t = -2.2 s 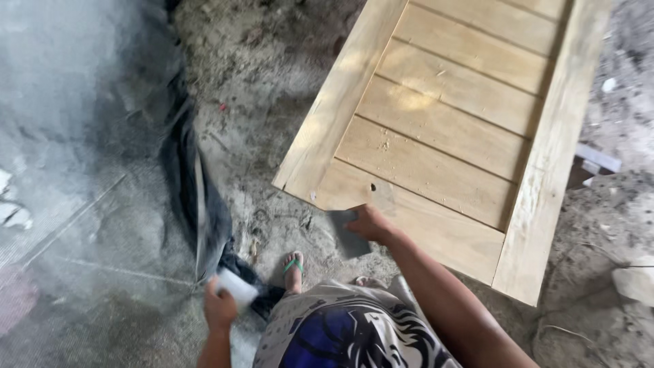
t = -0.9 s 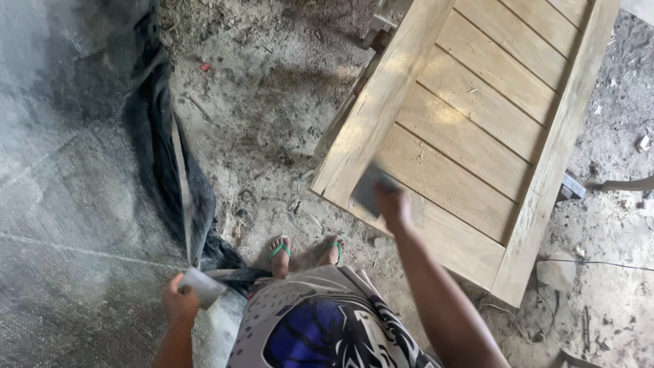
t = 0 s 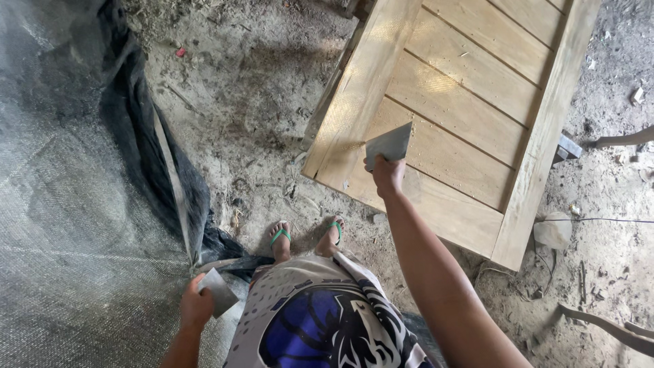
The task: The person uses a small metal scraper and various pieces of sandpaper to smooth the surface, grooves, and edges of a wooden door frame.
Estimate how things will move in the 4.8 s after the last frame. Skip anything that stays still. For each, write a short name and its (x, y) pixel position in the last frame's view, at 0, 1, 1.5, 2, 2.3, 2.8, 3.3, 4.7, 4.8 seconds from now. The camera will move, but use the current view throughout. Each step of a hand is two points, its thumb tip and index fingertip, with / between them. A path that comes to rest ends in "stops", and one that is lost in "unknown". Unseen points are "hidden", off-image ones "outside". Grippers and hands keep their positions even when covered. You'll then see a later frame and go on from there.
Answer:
blue-grey metal scraper: (389, 145) (349, 204) (521, 230) (521, 223) (505, 218) (487, 319) (539, 228) (405, 163) (400, 177)
grey metal scraper: (217, 292) (216, 281) (229, 292) (289, 310) (307, 307) (322, 315) (324, 284) (231, 275) (220, 261)
left hand: (205, 287)/(202, 273) (207, 273)/(205, 259) (226, 275)/(218, 262) (287, 293)/(280, 280) (303, 301)/(296, 285) (320, 309)/(318, 289) (321, 279)/(316, 262) (220, 266)/(213, 252) (211, 256)/(205, 241)
right hand: (378, 154)/(375, 149) (349, 221)/(353, 222) (511, 233)/(501, 236) (515, 231)/(514, 233) (502, 230)/(502, 239) (485, 329)/(490, 312) (554, 249)/(549, 234) (407, 178)/(405, 184) (407, 187)/(405, 190)

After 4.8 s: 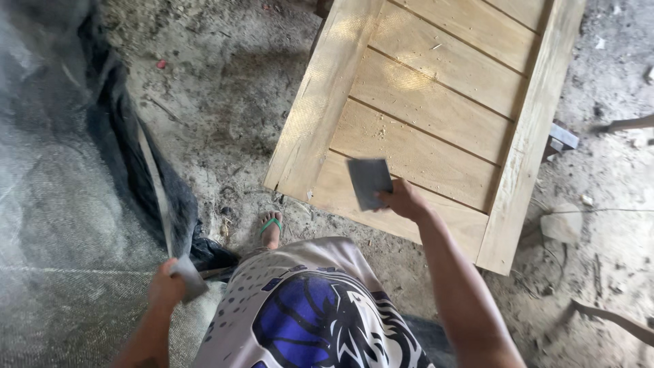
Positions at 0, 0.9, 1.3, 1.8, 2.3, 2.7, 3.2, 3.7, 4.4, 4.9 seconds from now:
blue-grey metal scraper: (370, 183) (337, 134) (325, 145) (307, 163) (383, 187) (392, 191) stops
grey metal scraper: (189, 278) (174, 271) (166, 277) (183, 237) (201, 236) (253, 178) (295, 154) (308, 152) (310, 146) (302, 157)
left hand: (178, 273)/(173, 257) (160, 266)/(161, 254) (155, 264)/(159, 258) (169, 232)/(170, 219) (187, 232)/(182, 222) (244, 168)/(237, 160) (298, 167)/(290, 159) (286, 126)/(305, 128) (292, 131)/(312, 140) (319, 124)/(313, 148)
right hand: (376, 194)/(375, 197) (324, 141)/(319, 146) (307, 153)/(307, 160) (291, 178)/(292, 182) (369, 196)/(369, 200) (385, 215)/(389, 223) (284, 174)/(303, 151) (295, 151)/(293, 155) (297, 148)/(293, 158) (292, 166)/(290, 170)

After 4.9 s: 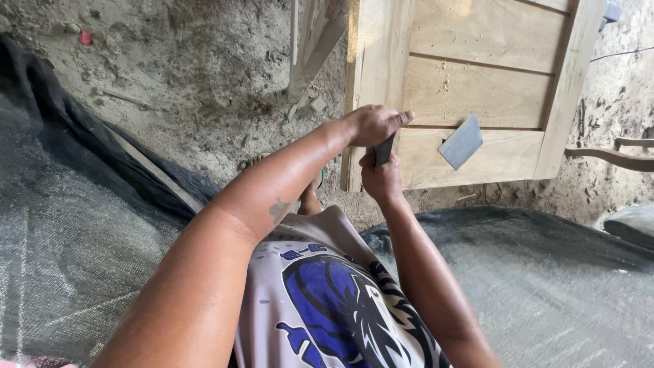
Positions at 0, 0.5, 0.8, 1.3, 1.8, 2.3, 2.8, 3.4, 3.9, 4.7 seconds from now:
grey metal scraper: (383, 146) (386, 155) (380, 155) (378, 168) (376, 184) (382, 220) (398, 126) (394, 121) (385, 123) (389, 138)
left hand: (408, 113)/(392, 133) (413, 126)/(396, 144) (398, 122)/(386, 142) (396, 135)/(381, 152) (394, 155)/(376, 173) (377, 193)/(387, 191) (384, 122)/(386, 118) (369, 122)/(377, 117) (368, 120)/(375, 119) (365, 128)/(379, 128)
right hand: (370, 156)/(366, 159) (370, 160)/(367, 164) (370, 159)/(373, 175) (368, 175)/(369, 184) (364, 187)/(368, 193) (379, 227)/(385, 230) (384, 140)/(383, 150) (382, 136)/(378, 153) (377, 137)/(377, 154) (377, 151)/(371, 153)

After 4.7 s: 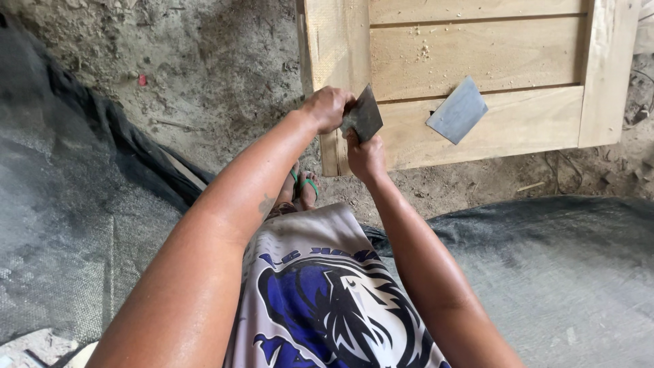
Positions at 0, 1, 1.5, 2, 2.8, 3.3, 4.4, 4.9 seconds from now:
grey metal scraper: (363, 114) (351, 153) (413, 212) (336, 186) (325, 173) (318, 150) (374, 171) (367, 161)
left hand: (333, 107)/(352, 106) (332, 144)/(341, 148) (303, 198)/(303, 195) (326, 164)/(325, 197) (332, 160)/(315, 174) (326, 140)/(306, 146) (324, 162)/(334, 147) (325, 164)/(335, 147)
right hand: (351, 130)/(348, 134) (346, 168)/(355, 180) (402, 218)/(401, 219) (345, 199)/(347, 174) (329, 186)/(337, 163) (324, 163)/(328, 154) (357, 180)/(354, 189) (352, 171)/(348, 179)

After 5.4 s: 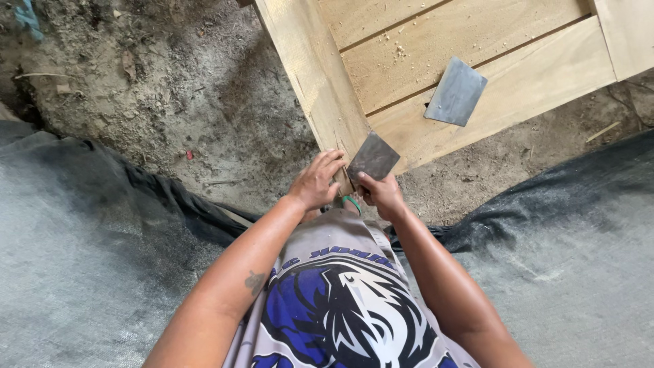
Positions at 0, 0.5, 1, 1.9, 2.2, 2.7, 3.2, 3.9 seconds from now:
grey metal scraper: (373, 160) (374, 151) (397, 180) (387, 226) (370, 232) (388, 252) (346, 219) (326, 191)
left hand: (337, 184)/(344, 161) (344, 187)/(346, 159) (343, 182)/(347, 176) (291, 167)/(299, 166) (333, 167)/(348, 168) (336, 168)/(342, 170) (297, 175)/(295, 173) (330, 176)/(326, 187)
right hand: (359, 173)/(358, 179) (371, 165)/(362, 173) (381, 191)/(380, 205) (368, 223)/(352, 234) (354, 231)/(342, 229) (370, 252)/(378, 245) (347, 227)/(348, 215) (347, 187)/(341, 186)

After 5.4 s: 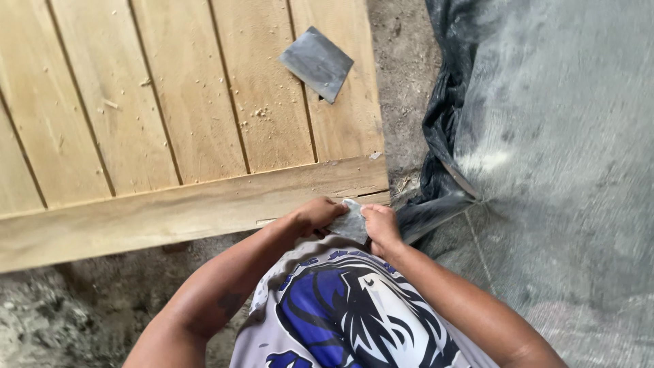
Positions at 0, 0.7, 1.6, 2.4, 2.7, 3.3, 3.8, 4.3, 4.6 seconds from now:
grey metal scraper: (350, 221) (310, 204) (380, 219) (371, 209) (367, 221) (347, 224) (349, 224) (345, 224) (347, 219)
left hand: (348, 207)/(342, 223) (299, 192)/(304, 203) (343, 210)/(347, 196) (341, 207)/(345, 198) (343, 207)/(350, 197) (347, 207)/(353, 196) (351, 206)/(356, 199) (354, 199)/(353, 195) (337, 204)/(340, 192)
right hand: (362, 208)/(356, 209) (319, 189)/(310, 183) (377, 211)/(375, 199) (373, 199)/(371, 191) (370, 214)/(373, 199) (351, 219)/(354, 208) (349, 220)/(353, 210) (352, 220)/(351, 213) (350, 213)/(346, 201)

